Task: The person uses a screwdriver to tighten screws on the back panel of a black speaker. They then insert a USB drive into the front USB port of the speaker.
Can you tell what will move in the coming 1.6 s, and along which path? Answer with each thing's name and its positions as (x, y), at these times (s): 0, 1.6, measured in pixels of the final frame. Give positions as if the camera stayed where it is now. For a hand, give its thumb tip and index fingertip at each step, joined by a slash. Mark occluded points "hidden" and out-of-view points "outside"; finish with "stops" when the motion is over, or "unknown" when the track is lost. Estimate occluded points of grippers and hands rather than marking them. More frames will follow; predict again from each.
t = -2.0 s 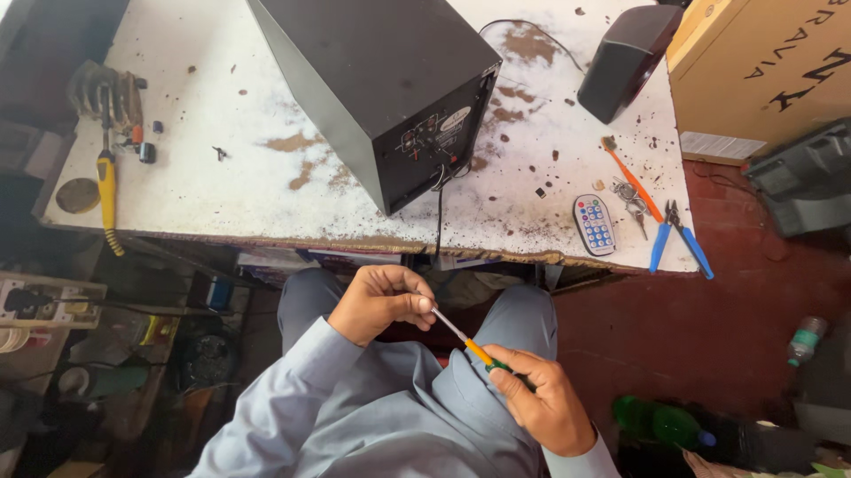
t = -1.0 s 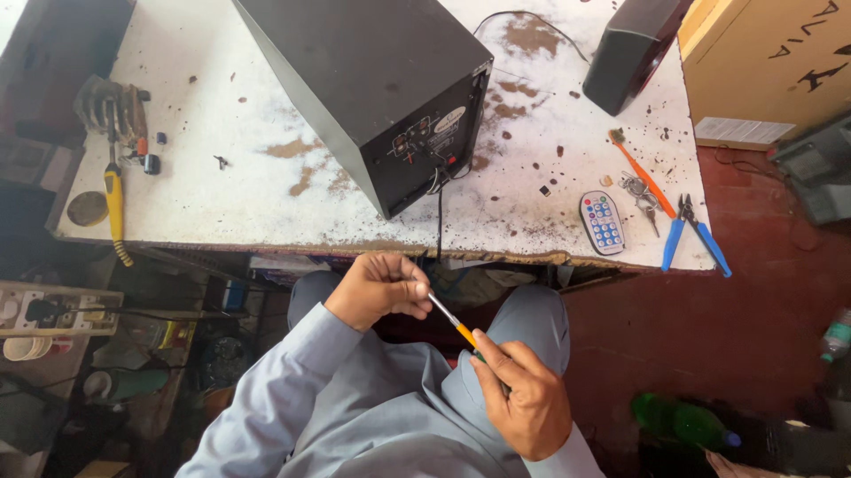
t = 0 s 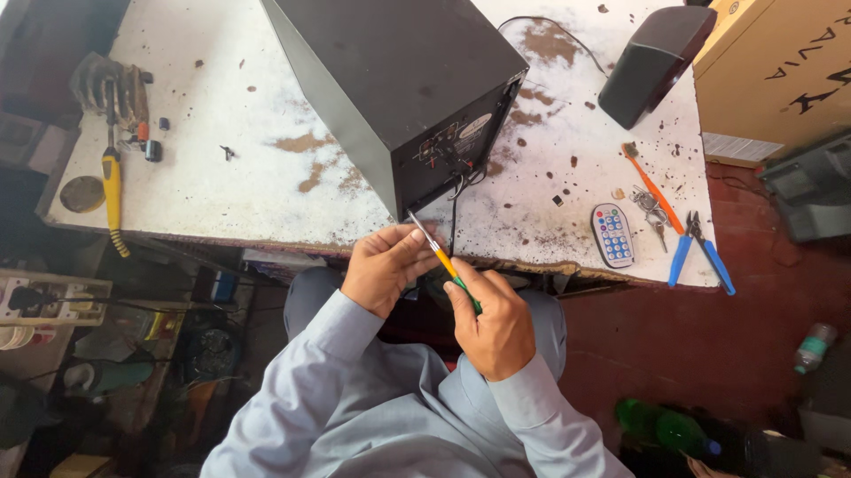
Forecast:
right hand: (452, 289)/(457, 262) (462, 287)/(451, 298)

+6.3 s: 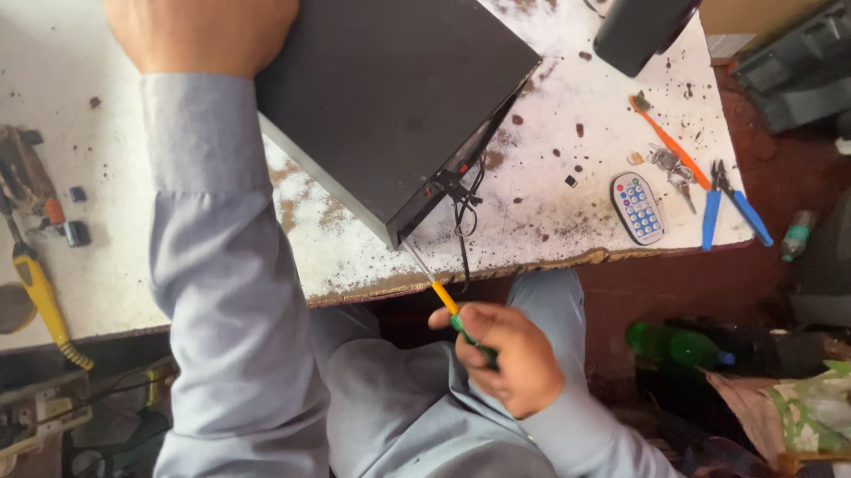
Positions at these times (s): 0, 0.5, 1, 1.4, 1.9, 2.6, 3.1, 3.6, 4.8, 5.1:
green and yellow screwdriver: (449, 303) (453, 295) (490, 292) (516, 300) (503, 305) (505, 345) (573, 365) (604, 347) (543, 211) (537, 208)
small black screw: hidden hidden hidden (180, 200) (169, 200) (354, 259) (508, 309) (533, 288) (488, 158) (483, 157)
right hand: (459, 322)/(452, 308) (458, 315)/(460, 287) (515, 296)/(484, 301) (535, 305)/(509, 303) (519, 314)/(500, 312) (517, 374)/(511, 341) (592, 389)/(576, 357) (627, 360)/(600, 352) (548, 236)/(555, 207) (545, 234)/(551, 206)

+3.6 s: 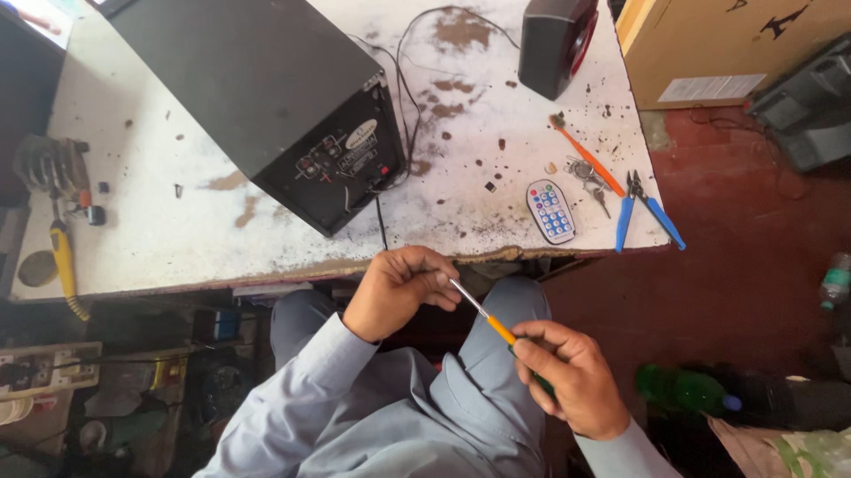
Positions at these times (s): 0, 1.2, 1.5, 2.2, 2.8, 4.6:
green and yellow screwdriver: (504, 333) (451, 207) (447, 205) (448, 212) (450, 210) (467, 213)
large black speaker box: (273, 93) (273, 93) (273, 93) (273, 93) (273, 93) (353, 97)
small black screw: (449, 279) (407, 162) (404, 162) (404, 166) (404, 161) hidden
left hand: (443, 275)/(452, 276) (427, 196)/(431, 186) (426, 196)/(430, 185) (431, 186)/(433, 184) (429, 184)/(433, 177) outside
right hand: (520, 345)/(503, 340) (456, 229)/(459, 203) (455, 229)/(457, 203) (464, 219)/(458, 232) (477, 215)/(468, 231) (475, 208)/(465, 224)

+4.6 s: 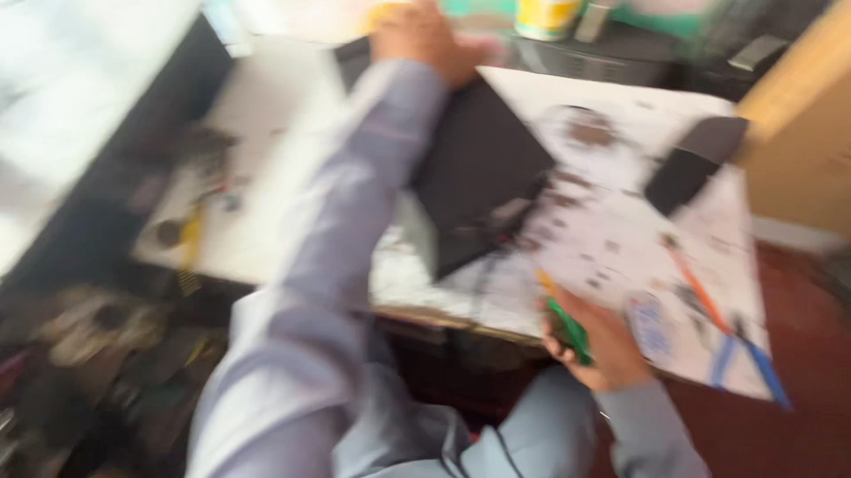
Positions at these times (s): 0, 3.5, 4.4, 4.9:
green and yellow screwdriver: (553, 300) (533, 323) (607, 381) (566, 397)
large black speaker box: (463, 159) hidden (439, 181) (439, 181)
small black screw: (304, 204) (304, 204) (304, 204) (285, 202)
right hand: (564, 298)/(547, 309) (551, 329)/(541, 329) (627, 382)/(590, 386) (580, 422)/(561, 411)

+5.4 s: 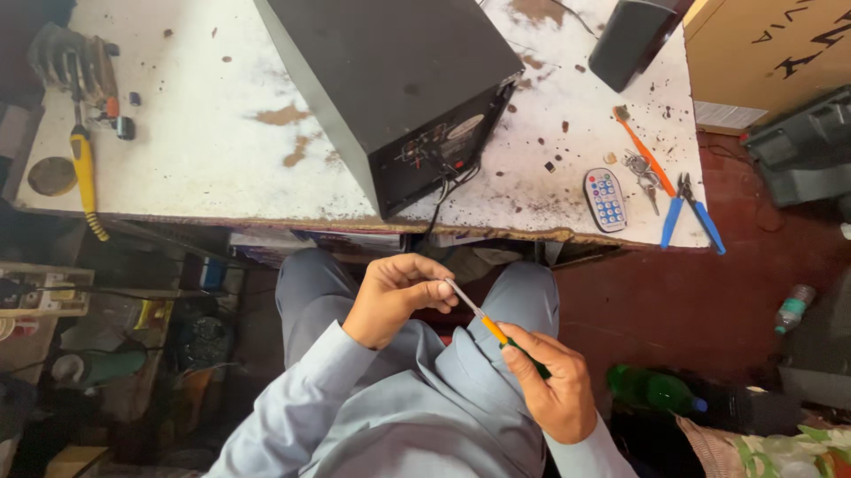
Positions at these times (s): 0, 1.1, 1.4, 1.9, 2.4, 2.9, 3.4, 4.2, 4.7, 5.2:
green and yellow screwdriver: (496, 331) (520, 300) (493, 241) (489, 237) (494, 233) (493, 241) (492, 235) (489, 236) (498, 242) (498, 246)
small black screw: (447, 279) (485, 246) (464, 185) (462, 184) hidden hidden hidden hidden hidden hidden
left hand: (441, 286)/(445, 277) (473, 265)/(482, 245) (464, 232)/(472, 229) (467, 235)/(475, 233) (485, 229)/(486, 227) (489, 226)/(492, 230) (486, 225)/(489, 228) (485, 226)/(493, 231) (491, 226)/(493, 232) (485, 309)/(477, 310)
right hand: (508, 351)/(504, 327) (523, 321)/(530, 296) (497, 266)/(503, 240) (495, 251)/(503, 236) (498, 269)/(523, 252) (510, 270)/(508, 269) (520, 259)/(501, 272) (536, 255)/(501, 281) (526, 257)/(504, 271) (516, 254)/(495, 268)

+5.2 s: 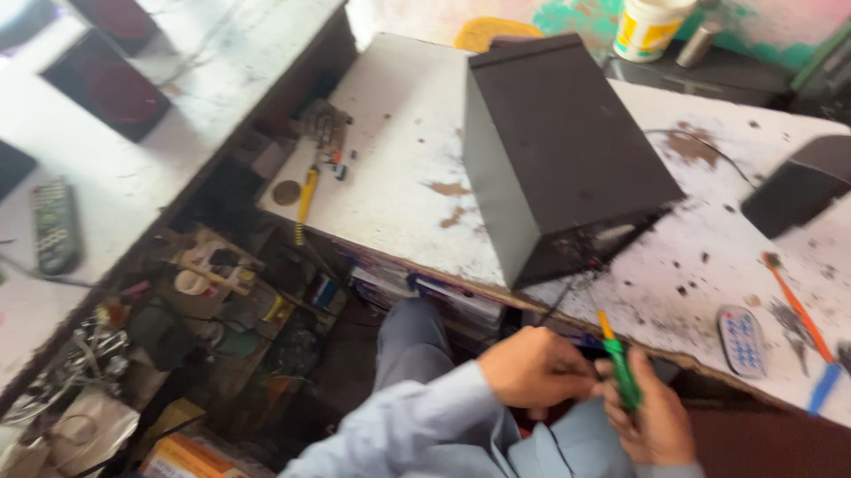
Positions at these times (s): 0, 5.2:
green and yellow screwdriver: (610, 340) (713, 229)
right hand: (629, 353)/(602, 361) (701, 261)/(720, 235)

